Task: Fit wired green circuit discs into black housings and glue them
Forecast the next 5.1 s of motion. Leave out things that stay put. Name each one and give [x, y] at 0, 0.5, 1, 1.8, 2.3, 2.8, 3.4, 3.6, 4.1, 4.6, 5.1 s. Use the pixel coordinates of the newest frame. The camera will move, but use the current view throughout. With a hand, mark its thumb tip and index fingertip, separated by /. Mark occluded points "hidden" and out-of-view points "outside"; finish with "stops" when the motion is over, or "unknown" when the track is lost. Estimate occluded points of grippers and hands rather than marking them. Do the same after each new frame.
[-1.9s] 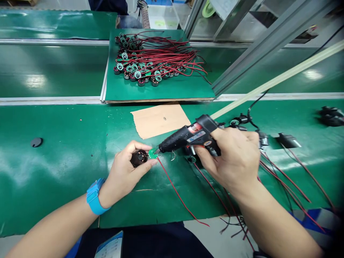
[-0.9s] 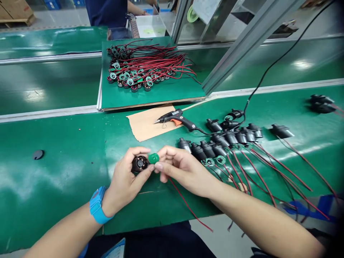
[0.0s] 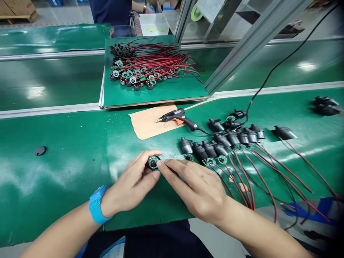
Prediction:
black hot glue gun: [176, 115] [176, 115] [176, 115] [176, 115] [176, 115] [177, 115] [186, 127] [190, 132] [186, 140] [177, 143] [168, 122]
black housing with wired green disc: [153, 163] [147, 160] [128, 152] [83, 159] stops
black housing with wired green disc: [186, 146] [186, 146] [186, 146] [187, 149] [151, 173] [140, 166] [130, 155] [129, 157] [130, 158] [129, 159] [132, 161]
left hand: [158, 168]/[163, 155] [150, 161]/[157, 157] [130, 155]/[138, 148] [181, 149]/[186, 147] [163, 174]/[159, 162] [151, 167]/[152, 159] [147, 157]/[142, 148] [147, 158]/[142, 149] [149, 160]/[143, 150] [147, 158]/[141, 150] [150, 162]/[143, 145]
right hand: [172, 175]/[157, 167] [167, 171]/[160, 161] [202, 154]/[201, 147] [198, 159]/[201, 164] [166, 169]/[168, 175] [179, 123]/[186, 119] [185, 140]/[187, 127] [174, 146]/[187, 136] [184, 145]/[186, 142] [180, 142]/[182, 134] [159, 161]/[156, 153]

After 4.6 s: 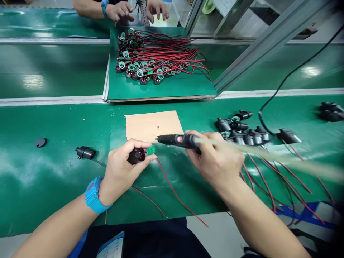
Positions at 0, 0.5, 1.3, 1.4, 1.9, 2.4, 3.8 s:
black hot glue gun: [185, 141] [177, 120] stops
black housing with wired green disc: [137, 156] [141, 158] [154, 164] [154, 164] [156, 167] [156, 167] [149, 167]
left hand: [154, 155]/[148, 147] [157, 159]/[151, 142] [167, 171]/[160, 167] [167, 175]/[161, 166] [154, 158]/[159, 171] [150, 157]/[161, 169] unknown
right hand: [188, 141]/[190, 132] [168, 159]/[163, 151] [173, 173]/[163, 166] [174, 175]/[163, 167] [176, 177]/[163, 172] [175, 168]/[167, 168] [170, 161]/[163, 154]

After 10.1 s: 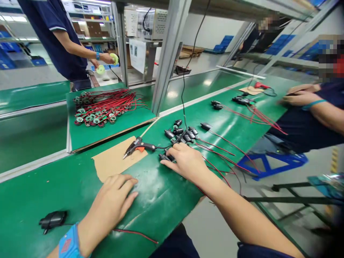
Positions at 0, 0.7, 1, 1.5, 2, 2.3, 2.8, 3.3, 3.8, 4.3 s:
black hot glue gun: [137, 144] [137, 144] [137, 144] [137, 142] [138, 140] [142, 146] [150, 155] [147, 155] [139, 146] [130, 151]
black housing with wired green disc: [164, 158] [100, 196] [96, 201] [93, 198] [84, 199] [87, 200] [90, 200] [90, 200] [89, 202] [87, 204]
left hand: [135, 190]/[137, 183] [107, 200]/[106, 184] [108, 199]/[105, 186] [109, 194]/[104, 182] [102, 191]/[98, 182] [99, 194]/[96, 185] [103, 195]/[98, 186] [103, 194]/[98, 186] [103, 196]/[97, 186] [104, 197]/[98, 186]
right hand: [162, 161]/[168, 158] [121, 199]/[118, 184] [114, 196]/[120, 198] unknown

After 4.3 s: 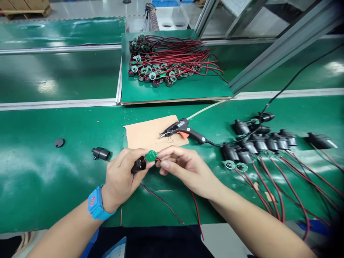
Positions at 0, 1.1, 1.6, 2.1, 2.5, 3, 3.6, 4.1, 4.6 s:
black hot glue gun: [180, 127] [180, 127] [180, 127] [180, 127] [180, 127] [180, 127] [180, 127] [184, 126] [200, 140]
black housing with wired green disc: [139, 164] [150, 164] [142, 162] [111, 148] [110, 150] stops
black housing with wired green disc: [230, 153] [230, 153] [230, 153] [230, 153] [230, 152] [166, 184] [144, 169] [136, 162] [140, 164]
left hand: [150, 162]/[148, 150] [152, 167]/[160, 158] [145, 162]/[153, 159] [112, 149]/[112, 146] [142, 157]/[141, 148] [163, 184]/[174, 173] [152, 167]/[153, 158] [148, 160]/[144, 151] [151, 163]/[147, 155]
right hand: [162, 164]/[157, 158] [165, 177]/[155, 171] [164, 185]/[160, 174] [244, 149]/[242, 142] [228, 156]/[244, 159] [166, 196]/[167, 173] [166, 164]/[163, 164] [185, 140]/[190, 130] [189, 145]/[196, 134]

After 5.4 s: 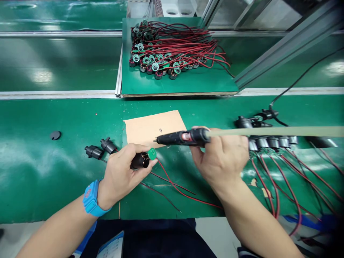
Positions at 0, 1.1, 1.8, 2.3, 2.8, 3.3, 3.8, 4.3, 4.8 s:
black hot glue gun: [188, 138] [177, 119] stops
black housing with wired green disc: [140, 161] [153, 163] [142, 162] [142, 165] [112, 142] [105, 142] [97, 141] stops
black housing with wired green disc: [240, 151] [240, 151] [240, 151] [240, 151] [237, 151] [234, 151] [155, 161] [144, 157] [140, 161]
left hand: [153, 160]/[147, 152] [163, 175]/[163, 160] [143, 164]/[151, 166] [142, 169]/[153, 157] [114, 141]/[114, 139] [128, 143]/[130, 128] [154, 164]/[162, 144] [148, 159]/[152, 144] [154, 162]/[155, 151]
right hand: [190, 139]/[194, 132] [172, 163]/[161, 159] [163, 168]/[160, 159] [167, 192]/[163, 178] [229, 144]/[226, 140] [233, 156]/[244, 156] [159, 175]/[164, 158] [161, 170]/[161, 171] [164, 165]/[168, 169]

